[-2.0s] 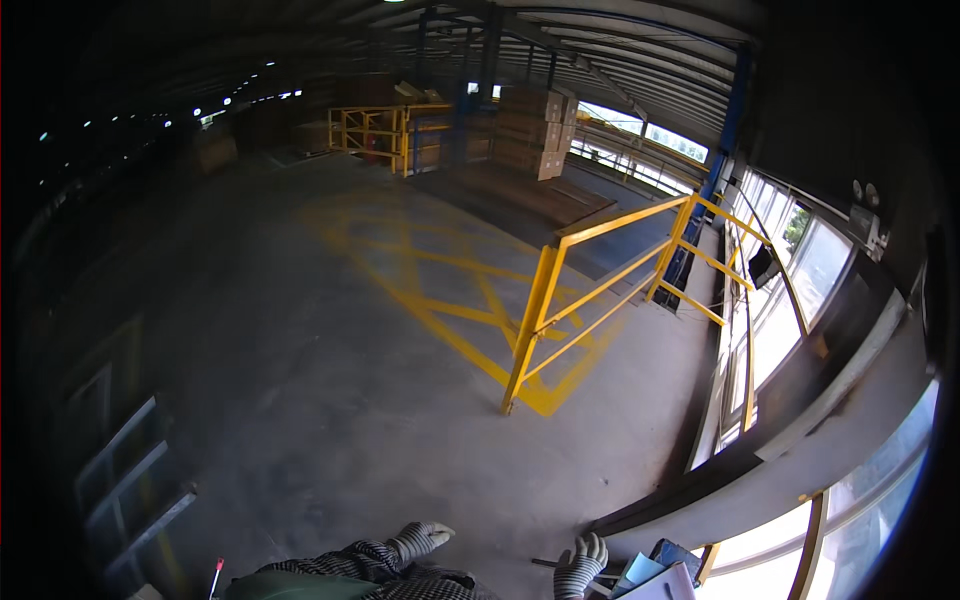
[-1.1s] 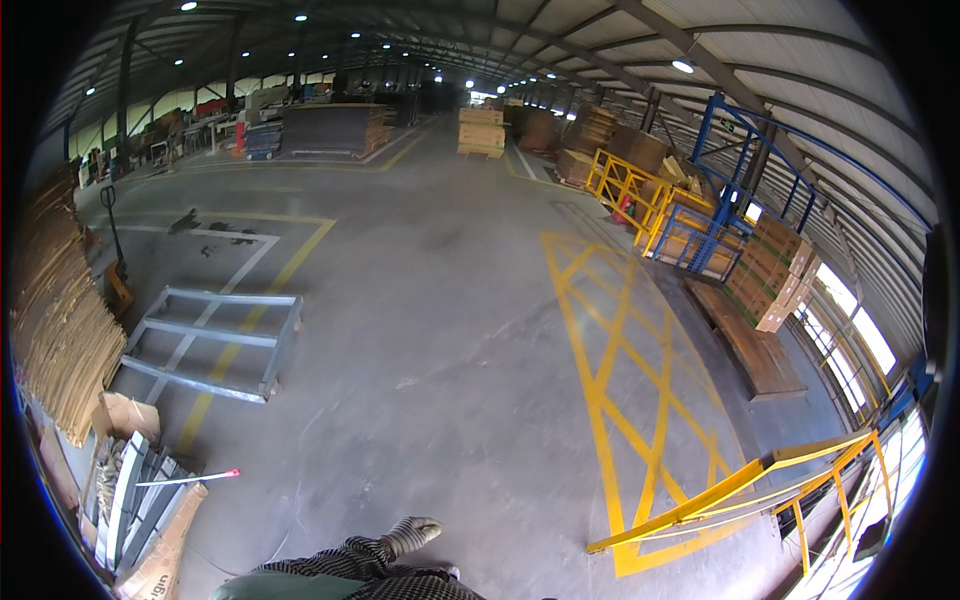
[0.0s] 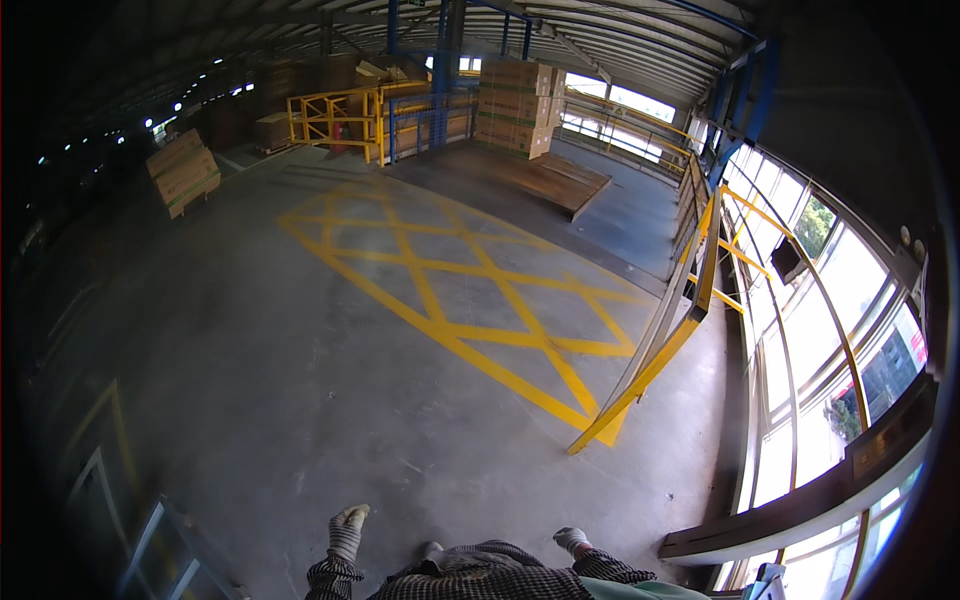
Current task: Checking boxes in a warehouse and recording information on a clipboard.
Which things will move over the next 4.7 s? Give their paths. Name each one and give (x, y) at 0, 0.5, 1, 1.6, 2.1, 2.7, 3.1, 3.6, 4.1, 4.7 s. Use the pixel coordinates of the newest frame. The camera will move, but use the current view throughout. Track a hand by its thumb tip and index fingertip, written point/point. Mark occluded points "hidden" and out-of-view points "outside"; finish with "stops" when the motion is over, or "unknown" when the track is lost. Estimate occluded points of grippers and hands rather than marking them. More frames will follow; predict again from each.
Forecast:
left hand: (362, 513)/(368, 509) (443, 493)/(444, 489) (418, 510)/(419, 506) (431, 491)/(432, 488) (437, 503)/(438, 500) (405, 526)/(410, 523) (382, 537)/(389, 534) (344, 517)/(351, 516) (327, 490)/(327, 491) (361, 366)/(358, 375)
right hand: (552, 535)/(554, 534) (578, 520)/(575, 520) (562, 478)/(559, 479) (554, 471)/(552, 473) (584, 492)/(582, 494) (578, 520)/(575, 523) (560, 558)/(557, 558) (510, 578)/(508, 577) (497, 510)/(498, 509) (518, 456)/(518, 457)

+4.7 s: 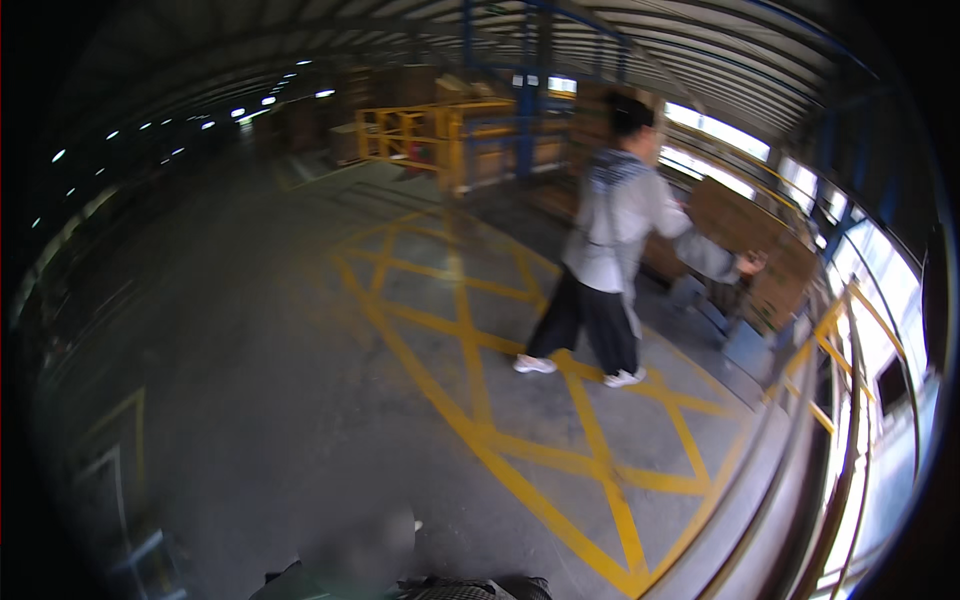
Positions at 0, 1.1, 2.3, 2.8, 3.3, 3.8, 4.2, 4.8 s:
strapped cardboard box with green print: (746, 240) (746, 240) (746, 240) (746, 240) (746, 240) (746, 240) (746, 240) (740, 164)
left hand: (422, 524)/(416, 526) (582, 330)/(572, 336) (720, 227)/(715, 232) (720, 237)/(716, 242) (746, 203)/(744, 207) (753, 201)/(751, 204) (748, 180)/(745, 179) (748, 160)/(745, 158)
right hand: outside (700, 425)/(698, 428) (771, 312)/(772, 315) (786, 244)/(786, 246) (788, 234)/(786, 238) (782, 204)/(782, 206) (767, 182)/(765, 185) (746, 170)/(744, 173)

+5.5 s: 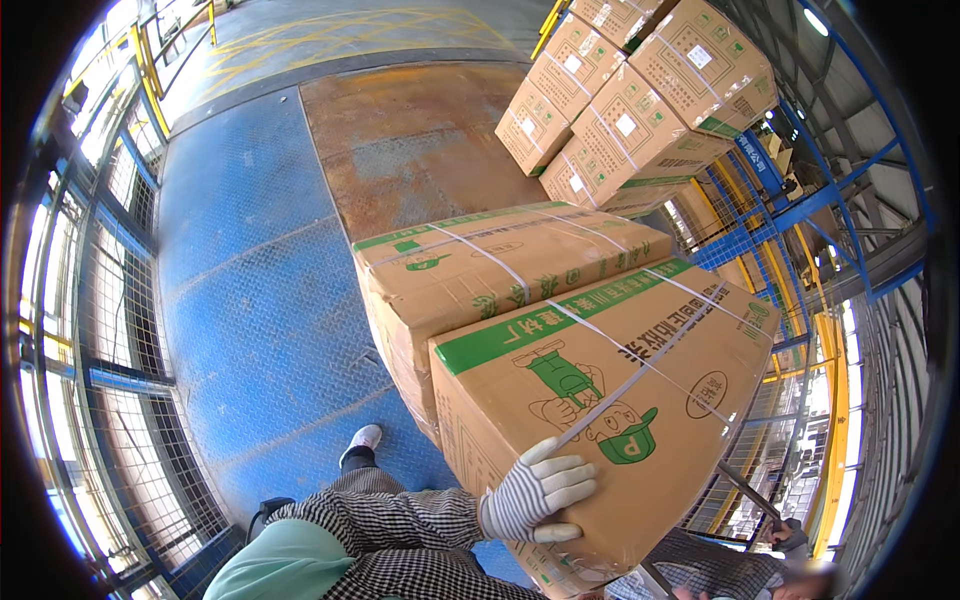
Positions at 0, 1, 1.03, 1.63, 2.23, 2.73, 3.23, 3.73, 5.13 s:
strapped cardboard box with green print: (600, 405) (636, 379) (634, 377) (558, 282) (403, 75) (373, 47) (359, 32) (424, 10) (556, 68)
strapped cardboard box with green print: (480, 277) (480, 277) (480, 277) (480, 277) (480, 277) (480, 277) (480, 277) (480, 277) (514, 122)
left hand: (577, 529)/(593, 480) (586, 471)/(590, 471) (585, 469)/(590, 470) (326, 155)/(361, 173) (334, 148)/(300, 107) (336, 101)/(297, 60) (317, 79)/(306, 62) outside outside
right hand: (614, 537)/(599, 528) (625, 501)/(613, 495) (627, 500)/(615, 494) (566, 435)/(563, 429) (439, 40)/(459, 28) (429, 9)/outside outside outside (697, 116)/(688, 115)

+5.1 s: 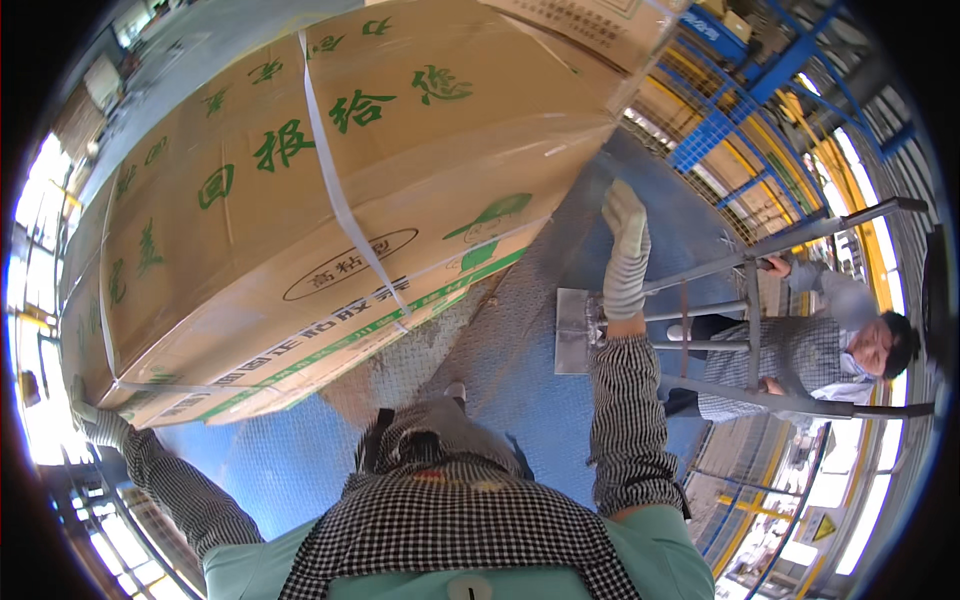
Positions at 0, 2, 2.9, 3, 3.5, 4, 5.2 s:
strapped cardboard box with green print: (338, 210) (325, 35) (224, 181) (232, 194) (241, 228) (156, 419) (89, 344)
strapped cardboard box with green print: (338, 367) (368, 69) (341, 308) stops
left hand: (77, 398)/(77, 377) (249, 32)/(237, 39) (402, 203)/(380, 197) (440, 271)/(415, 267) (473, 526)/(458, 530) outside (57, 385)/(60, 371)
right hand: (638, 214)/(616, 190) (378, 9)/outside outside outside (278, 43)/(282, 38) (100, 373)/(84, 334) (188, 479)/(203, 473)

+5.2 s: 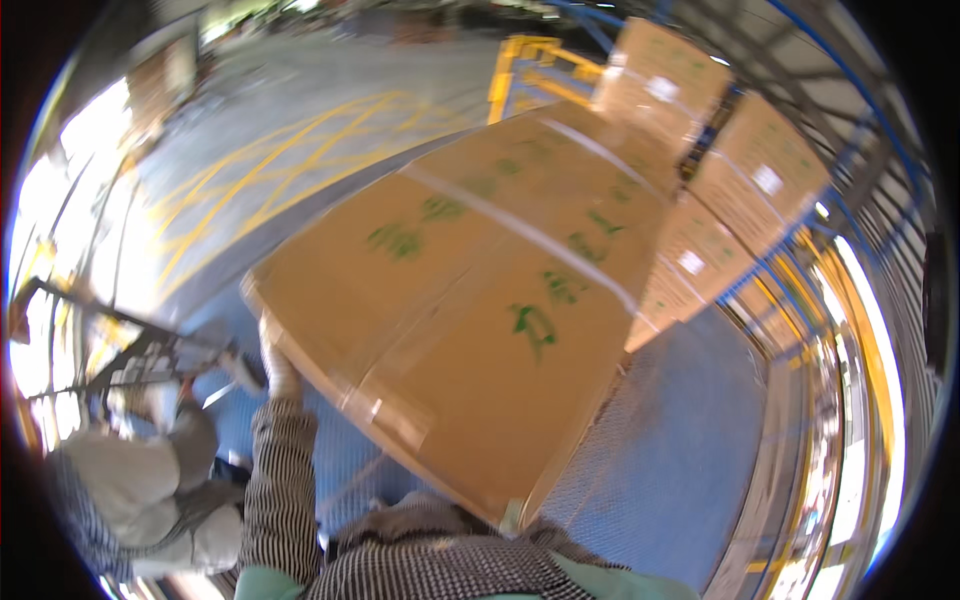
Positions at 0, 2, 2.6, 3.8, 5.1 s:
strapped cardboard box with green print: (473, 300) (635, 291) (635, 291) hidden hidden
left hand: (280, 310)/(292, 296) (126, 322)/(132, 324) (107, 278)/(107, 285) (119, 160)/(121, 161) (137, 154)/(137, 160)
right hand: (535, 479)/(534, 476) (243, 412)/(243, 420) (173, 200)/(173, 205) (190, 162)/(190, 165) (158, 92)/(157, 90)

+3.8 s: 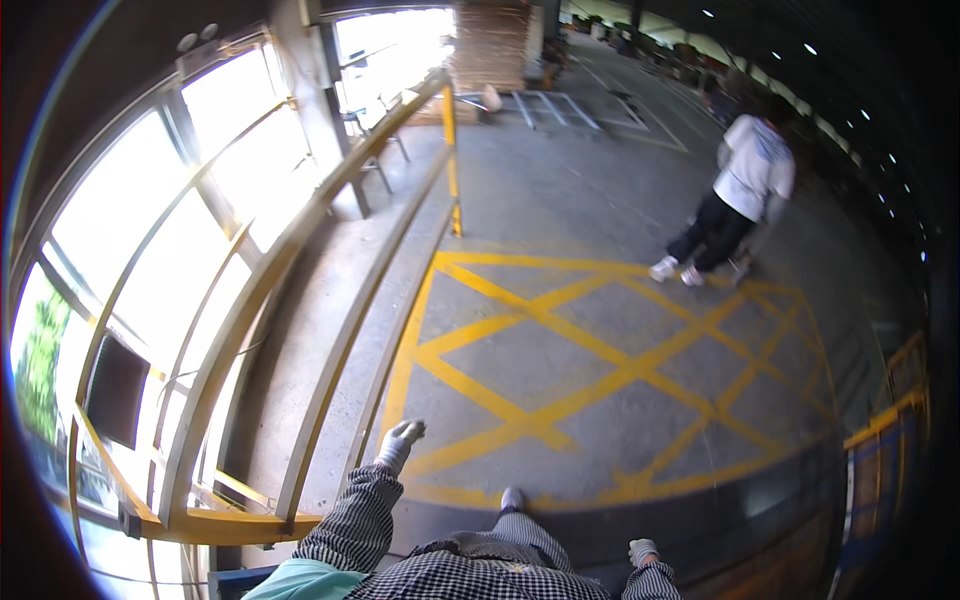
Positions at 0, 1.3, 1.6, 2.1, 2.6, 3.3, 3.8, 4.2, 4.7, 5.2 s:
black pen: hidden hidden hidden hidden (339, 132) (360, 133) (366, 119) (362, 104) (365, 112) (369, 113)
left hand: (418, 430)/(424, 428) (467, 321)/(463, 335) (496, 314)/(494, 326) (511, 259)/(512, 266) (426, 167)/(420, 171) (394, 113)/(387, 116) (390, 116)/(383, 118) (392, 117)/(385, 122) stops
right hand: (625, 542)/(621, 545) (553, 143)/(552, 138) (501, 140)/(498, 138) (485, 119)/(484, 119) (362, 117)/(358, 118) (354, 136)/(353, 138) (362, 127)/(358, 128) (361, 114)/(358, 114) (367, 125)/(363, 124) (369, 126)/(368, 124)

